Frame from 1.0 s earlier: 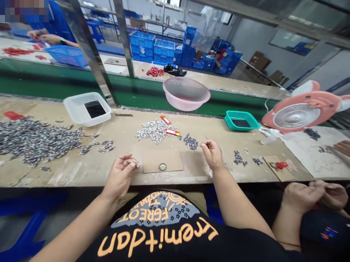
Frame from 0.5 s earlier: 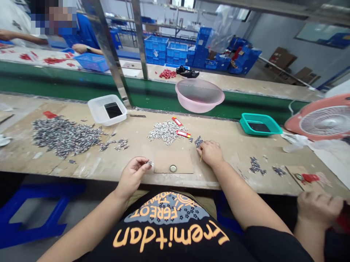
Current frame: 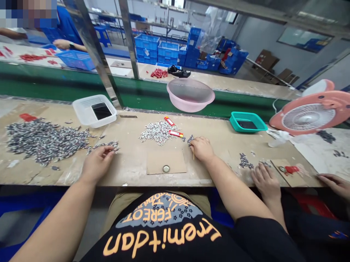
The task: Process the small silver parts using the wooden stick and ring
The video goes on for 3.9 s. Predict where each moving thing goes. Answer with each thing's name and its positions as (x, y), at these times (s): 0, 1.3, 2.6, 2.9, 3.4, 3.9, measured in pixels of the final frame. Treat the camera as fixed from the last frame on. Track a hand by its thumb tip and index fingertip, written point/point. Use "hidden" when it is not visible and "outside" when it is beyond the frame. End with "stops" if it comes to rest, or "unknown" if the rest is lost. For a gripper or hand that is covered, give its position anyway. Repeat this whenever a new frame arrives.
thin wooden stick: (194, 152) (168, 175) (183, 169) (180, 171) stops
left hand: (115, 153)/(114, 149) (157, 166)/(155, 163) (158, 170)/(158, 170) stops
right hand: (192, 146)/(191, 146) (161, 167)/(156, 165) (171, 168)/(166, 172) (169, 169)/(165, 174) stops

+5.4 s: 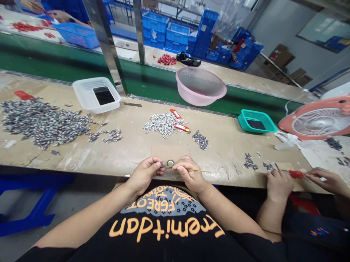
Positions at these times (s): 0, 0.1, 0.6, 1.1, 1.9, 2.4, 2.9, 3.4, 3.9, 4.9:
thin wooden stick: (188, 170) (190, 170) (174, 146) (152, 137) (155, 153) (157, 154) (189, 149) (199, 147) (192, 137) (188, 170)
small silver-grey part: (162, 165) (162, 165) (161, 165) (151, 160) (140, 151) (143, 155) (140, 156) (109, 135) hidden hidden
left hand: (162, 164)/(162, 164) (162, 164)/(162, 163) (161, 164)/(161, 164) (148, 159)/(149, 159) (136, 151)/(136, 148) (142, 157)/(142, 152) (137, 154)/(134, 148) (115, 138)/(114, 133) (142, 153)/(144, 146) (162, 164)/(161, 165)
right hand: (179, 167)/(173, 170) (180, 166)/(174, 169) (168, 139)/(164, 138) (146, 131)/(148, 132) (145, 152)/(143, 153) (145, 155)/(148, 154) (176, 141)/(178, 139) (197, 142)/(195, 140) (190, 132)/(189, 133) (176, 168)/(171, 167)

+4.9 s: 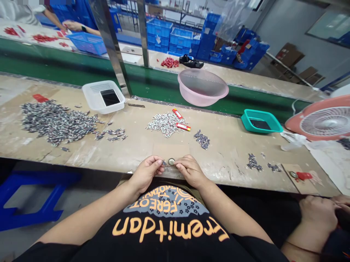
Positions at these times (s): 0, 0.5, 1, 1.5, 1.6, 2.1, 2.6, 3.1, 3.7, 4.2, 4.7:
thin wooden stick: (189, 167) (190, 167) (188, 168) (188, 169) (190, 169) (191, 166) (189, 168) (188, 168) (187, 170) (181, 169) (185, 154)
right hand: (176, 166)/(172, 164) (180, 164)/(174, 166) (177, 166)/(170, 167) (177, 166)/(171, 168) (178, 165)/(173, 168) (182, 163)/(175, 166) (178, 165)/(172, 169) (177, 165)/(171, 168) (176, 167)/(170, 169) (170, 166)/(169, 160) (174, 147)/(169, 147)

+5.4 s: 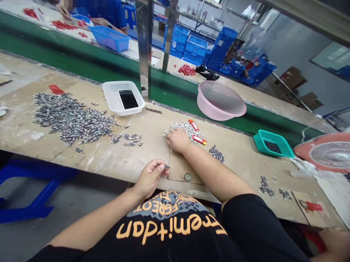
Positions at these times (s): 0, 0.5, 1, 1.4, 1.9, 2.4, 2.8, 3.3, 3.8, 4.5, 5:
thin wooden stick: (171, 148) (180, 168) (189, 180) (190, 183) (192, 185) (192, 186) (192, 184) (214, 177) (242, 180) (238, 176) (238, 176)
small silver-grey part: (167, 167) (164, 167) (173, 178) (176, 181) (178, 184) (178, 180) (180, 182) (177, 180) (167, 169) (173, 167) (175, 168)
left hand: (164, 165)/(165, 166) (163, 163)/(163, 166) (173, 173)/(171, 177) (177, 176)/(176, 180) (179, 180)/(177, 183) (179, 181)/(178, 181) (178, 181)/(181, 181) (179, 176)/(174, 169) (168, 167)/(166, 163) (172, 166)/(170, 162) (173, 167)/(170, 164)
right hand: (168, 140)/(169, 140) (169, 167)/(166, 167) (178, 183)/(174, 182) (177, 188)/(176, 186) (179, 191)/(177, 190) (180, 184)/(181, 180) (180, 184)/(182, 180) (206, 171)/(205, 168) (239, 167)/(238, 165) (232, 168)/(230, 166) (231, 168)/(229, 166)

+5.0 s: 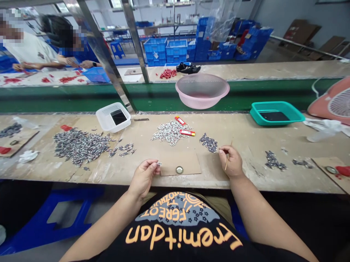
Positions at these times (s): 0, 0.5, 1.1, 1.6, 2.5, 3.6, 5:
thin wooden stick: (228, 157) (219, 159) (216, 158) (215, 159) (214, 160) (199, 180) (195, 167)
small silver-grey part: (159, 164) (135, 147) hidden hidden hidden hidden hidden
small silver-grey part: hidden hidden hidden hidden hidden (185, 178) (167, 171)
left hand: (156, 163)/(155, 161) (135, 147)/(134, 147) (136, 150)/(137, 148) (138, 147)/(137, 148) (139, 147)/(140, 143) (186, 179)/(184, 175) (167, 169)/(166, 170)
right hand: (219, 150)/(218, 149) (215, 154)/(213, 151) (211, 154)/(210, 153) (211, 155)/(210, 153) (210, 154)/(211, 154) (185, 177)/(188, 178) (185, 166)/(183, 172)

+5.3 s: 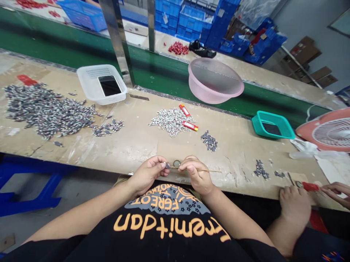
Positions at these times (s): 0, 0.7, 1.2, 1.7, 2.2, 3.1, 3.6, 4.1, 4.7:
thin wooden stick: (196, 170) (193, 172) (198, 170) (193, 173) (192, 176) (166, 137) (166, 138) (160, 138) (175, 165)
small silver-grey part: (167, 166) (167, 166) (167, 166) (167, 166) (167, 167) (165, 165) (164, 166) (163, 166) (158, 161)
left hand: (167, 164)/(166, 164) (167, 164)/(166, 164) (166, 164)/(165, 164) (168, 165)/(166, 165) (168, 165)/(166, 165) (165, 163)/(164, 164) (164, 164)/(164, 165) (162, 163)/(161, 164) (156, 161)/(156, 158)
right hand: (188, 166)/(180, 170) (183, 170)/(176, 172) (186, 166)/(184, 170) (182, 170)/(177, 174) (179, 172)/(174, 175) (162, 130)/(163, 130) (160, 130)/(159, 133) (156, 133)/(156, 133) (161, 163)/(164, 161)

